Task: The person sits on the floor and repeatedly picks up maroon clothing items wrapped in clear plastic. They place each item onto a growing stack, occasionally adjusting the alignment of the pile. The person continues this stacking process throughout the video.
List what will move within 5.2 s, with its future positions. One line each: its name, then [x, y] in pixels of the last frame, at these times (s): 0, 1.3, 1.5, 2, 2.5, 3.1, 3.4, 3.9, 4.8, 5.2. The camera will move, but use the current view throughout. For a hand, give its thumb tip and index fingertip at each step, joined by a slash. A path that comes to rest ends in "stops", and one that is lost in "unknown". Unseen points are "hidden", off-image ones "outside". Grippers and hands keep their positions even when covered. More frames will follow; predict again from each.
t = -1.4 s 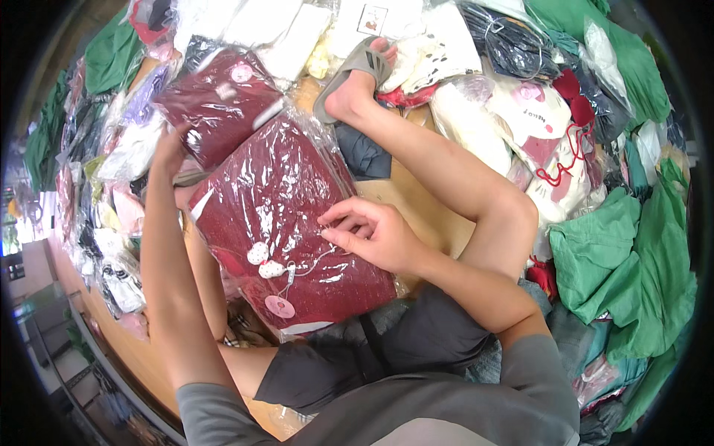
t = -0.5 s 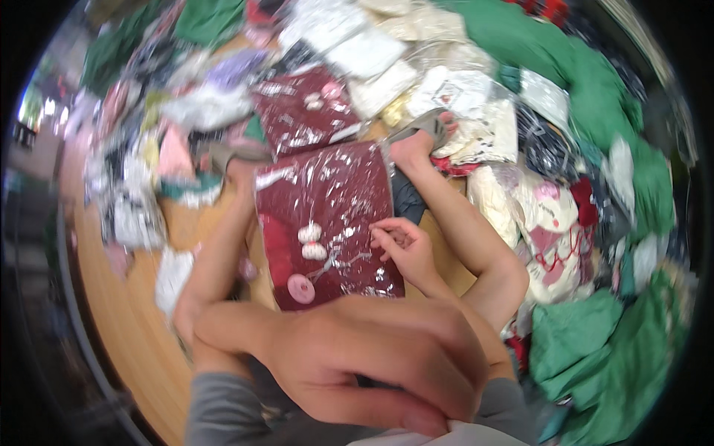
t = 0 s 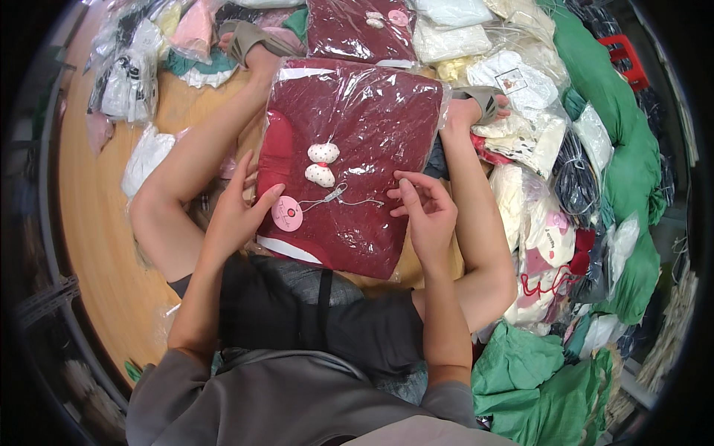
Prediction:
maroon garment in clear plastic: [349, 165] [336, 159] [328, 78] [351, 16] [362, 13] [365, 16] [362, 32] [365, 41] hidden hidden
maroon garment in clear plastic: hidden hidden [347, 161] [347, 161] [347, 161] [347, 161] [347, 161] [347, 161] [336, 178] [344, 154]
left hand: [274, 184]/[251, 153] [284, 177]/[271, 133] [269, 52]/[250, 13] [305, 1]/[295, 1] [334, 30]/[312, 37] [345, 34]/[332, 36] [322, 37]/[318, 34] [326, 48]/[325, 24] [271, 183]/[262, 157] [289, 137]/[279, 100]
right hand: [401, 186]/[403, 172] [418, 175]/[422, 161] [414, 176]/[420, 161] [393, 190]/[413, 163] [389, 190]/[413, 163] [388, 194]/[410, 164] [385, 196]/[409, 163] [386, 194]/[408, 163] [390, 180]/[413, 159] [420, 170]/[429, 159]

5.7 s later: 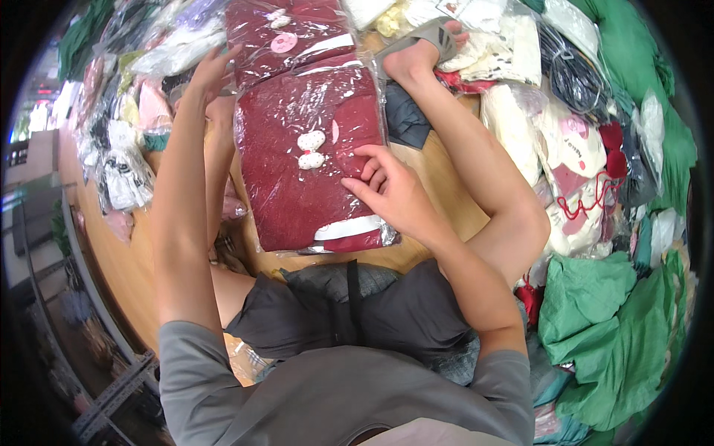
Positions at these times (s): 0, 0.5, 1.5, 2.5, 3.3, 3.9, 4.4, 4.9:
maroon garment in clear plastic: [290, 31] [316, 55] hidden hidden hidden hidden hidden hidden
maroon garment in clear plastic: [312, 158] [314, 165] [289, 37] [282, 32] hidden hidden hidden hidden
maroon garment in clear plastic: hidden hidden [315, 166] [311, 167] [278, 34] [278, 34] [278, 34] hidden
maroon garment in clear plastic: hidden hidden hidden [366, 218] [366, 218] [323, 183] [308, 149] [285, 42]
left hand: [235, 44]/[223, 45] [277, 198]/[251, 173] [240, 66]/[220, 60] [299, 190]/[282, 171] [281, 158]/[262, 142] [296, 221]/[263, 192] [273, 192]/[263, 163] [274, 68]/[240, 35]
right hand: [349, 183]/[358, 156] [362, 172]/[388, 139] [353, 184]/[377, 139] [364, 159]/[379, 146] [357, 177]/[371, 148] [365, 166]/[393, 138] [366, 158]/[387, 143] [365, 171]/[383, 139]

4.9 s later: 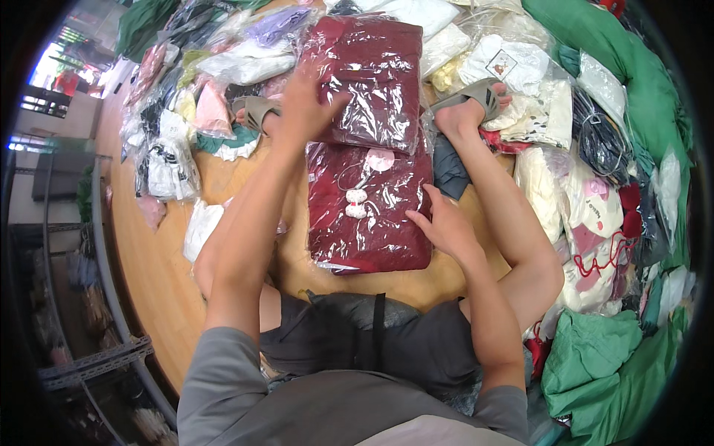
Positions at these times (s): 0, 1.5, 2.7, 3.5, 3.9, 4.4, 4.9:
maroon garment in clear plastic: [366, 84] [364, 65] [364, 65] hidden hidden hidden hidden
maroon garment in clear plastic: [369, 206] [369, 206] [367, 174] [360, 59] [350, 70] stops
maroon garment in clear plastic: hidden hidden hidden [374, 187] [374, 187] [377, 191] [382, 205]
left hand: [345, 103]/[320, 65] [375, 131]/[362, 93] [338, 177]/[334, 164] [386, 103]/[368, 56] [347, 231]/[333, 197] [346, 207]/[325, 181] [365, 217]/[370, 205]
right hand: [411, 212]/[429, 186] [411, 216]/[430, 185] [416, 200]/[435, 167] [407, 219]/[420, 183] [406, 215]/[420, 185] [419, 204]/[434, 194] [435, 226]/[436, 220]

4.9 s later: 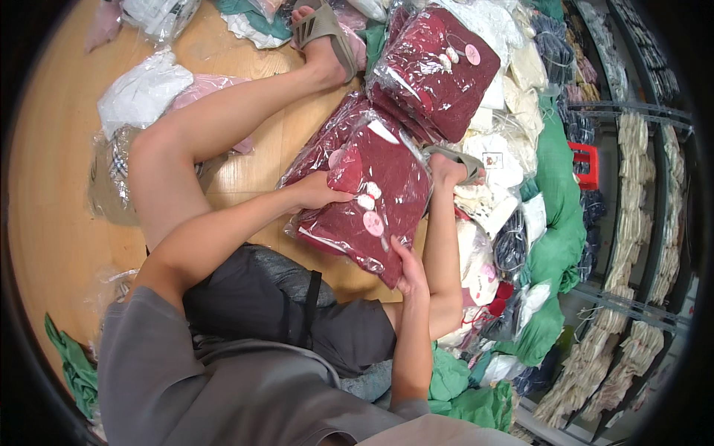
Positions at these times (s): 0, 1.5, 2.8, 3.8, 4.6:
maroon garment in clear plastic: [368, 195] [419, 93] [419, 93] hidden hidden
maroon garment in clear plastic: [326, 139] [354, 171] [365, 186] [440, 65] [440, 89]
left hand: [352, 197]/[352, 186] [328, 162]/[324, 132] [340, 150]/[330, 154] [348, 169]/[342, 171] [323, 162]/[311, 142]
right hand: [397, 237]/[390, 230] [385, 211]/[379, 222] [387, 217]/[389, 208] [453, 91]/[479, 87] [391, 209]/[388, 211]

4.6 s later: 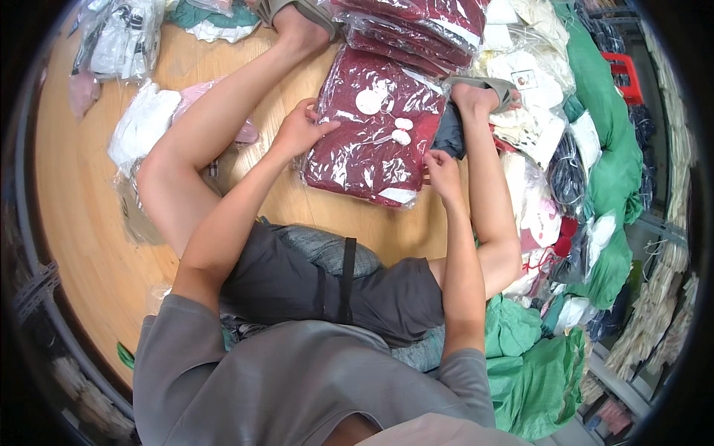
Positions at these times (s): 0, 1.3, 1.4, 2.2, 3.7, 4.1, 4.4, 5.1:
maroon garment in clear plastic: [376, 128] [428, 177] [446, 179] outside [419, 23] stops
maroon garment in clear plastic: hidden [342, 100] [342, 100] [342, 100] [376, 134] stops
left hand: [334, 122]/[317, 106] [344, 108]/[348, 118] [346, 108]/[350, 119] [351, 113]/[354, 122] [343, 110]/[348, 117] [344, 115]/[346, 117] [345, 115]/[344, 113] [341, 109]/[346, 107]
right hand: [425, 152]/[424, 155] [472, 202]/[466, 184] [498, 213]/[493, 191] [433, 11]/outside [419, 147]/[412, 145] [415, 151]/[415, 142] [413, 153]/[414, 142] [414, 159]/[412, 147]

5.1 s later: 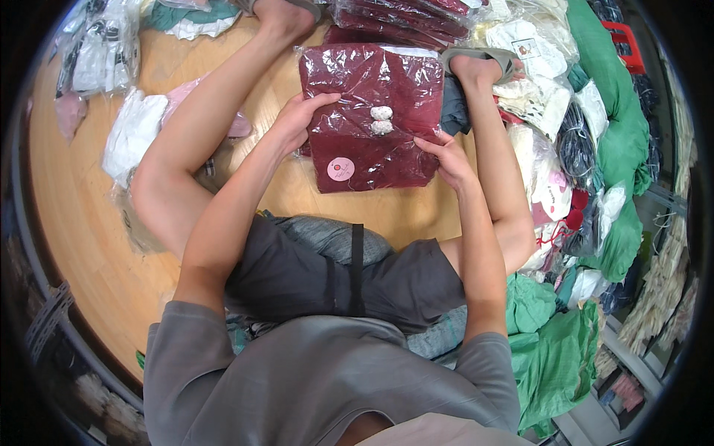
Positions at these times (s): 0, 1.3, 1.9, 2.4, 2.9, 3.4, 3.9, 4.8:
maroon garment in clear plastic: [373, 117] [372, 118] [371, 118] [368, 131] [495, 56] outside outside outside
maroon and tan garment in clear plastic: hidden hidden hidden [359, 73] [359, 73] [359, 73] [359, 73] [399, 126]
left hand: [335, 96]/[340, 93] [334, 87]/[344, 89] [333, 85]/[345, 89] [328, 90]/[332, 95] [315, 80]/[329, 96] [326, 95]/[331, 98] [320, 96]/[321, 99] [339, 123]/[346, 123]
right hand: [417, 142]/[414, 128] [418, 141]/[414, 127] [418, 138]/[414, 123] [412, 134]/[408, 124] [561, 122]/[563, 91] outside [500, 1]/[513, 0] [415, 125]/[407, 124]

